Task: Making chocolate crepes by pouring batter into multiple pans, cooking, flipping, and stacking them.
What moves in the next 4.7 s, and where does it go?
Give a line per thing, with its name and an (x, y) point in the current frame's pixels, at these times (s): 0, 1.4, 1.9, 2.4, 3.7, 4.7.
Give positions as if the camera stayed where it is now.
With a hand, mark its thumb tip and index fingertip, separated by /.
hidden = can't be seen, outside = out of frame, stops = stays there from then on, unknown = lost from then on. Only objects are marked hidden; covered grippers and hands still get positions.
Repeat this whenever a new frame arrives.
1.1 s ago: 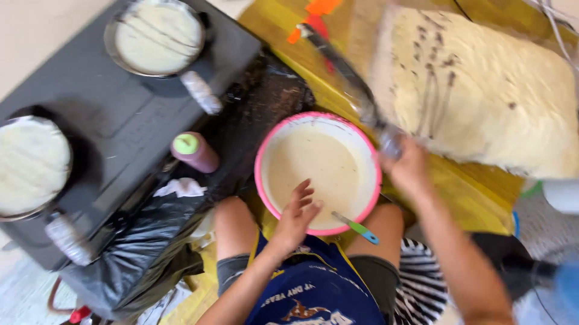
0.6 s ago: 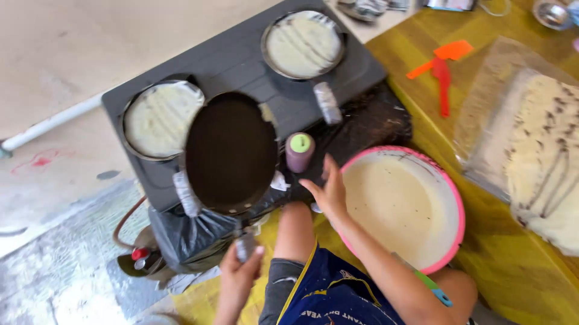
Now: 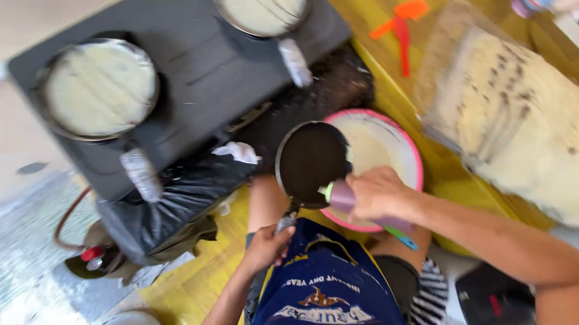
black frying pan with wrapped handle: (313, 164) hidden (355, 173) (446, 267) (300, 177) (335, 168)
chocolate squeeze bottle with green cap: (360, 202) hidden (248, 129) stops
red spatula: (403, 42) (397, 53) (439, 163) (445, 308) (400, 72) (385, 53)
metal ladle with green handle: (394, 233) (394, 233) (394, 233) (394, 233) (394, 233) (393, 211)
right hand: (352, 219)/(358, 185) (383, 77)/(401, 62) (434, 178)/(438, 172) (433, 322)/(430, 321) (413, 94)/(405, 97) (432, 248)/(429, 233)

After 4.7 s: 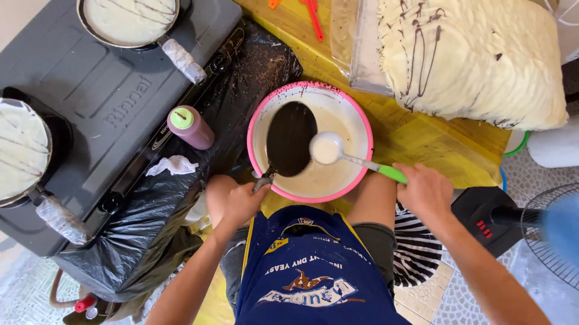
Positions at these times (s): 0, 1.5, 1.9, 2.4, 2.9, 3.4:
black frying pan with wrapped handle: (291, 139) (323, 150) (329, 149) (338, 151) (295, 145) (293, 152)
metal ladle with green handle: (358, 161) (357, 145) (368, 143) (368, 144) (357, 168) (335, 187)
left hand: (269, 187)/(257, 199) (298, 177)/(294, 195) (297, 201)/(293, 213) (303, 207)/(299, 219) (263, 193)/(250, 198) (251, 191)/(251, 188)
right hand: (403, 183)/(397, 171) (391, 179)/(389, 161) (398, 184)/(402, 165) (403, 187)/(406, 170) (382, 193)/(381, 179) (344, 198)/(344, 188)

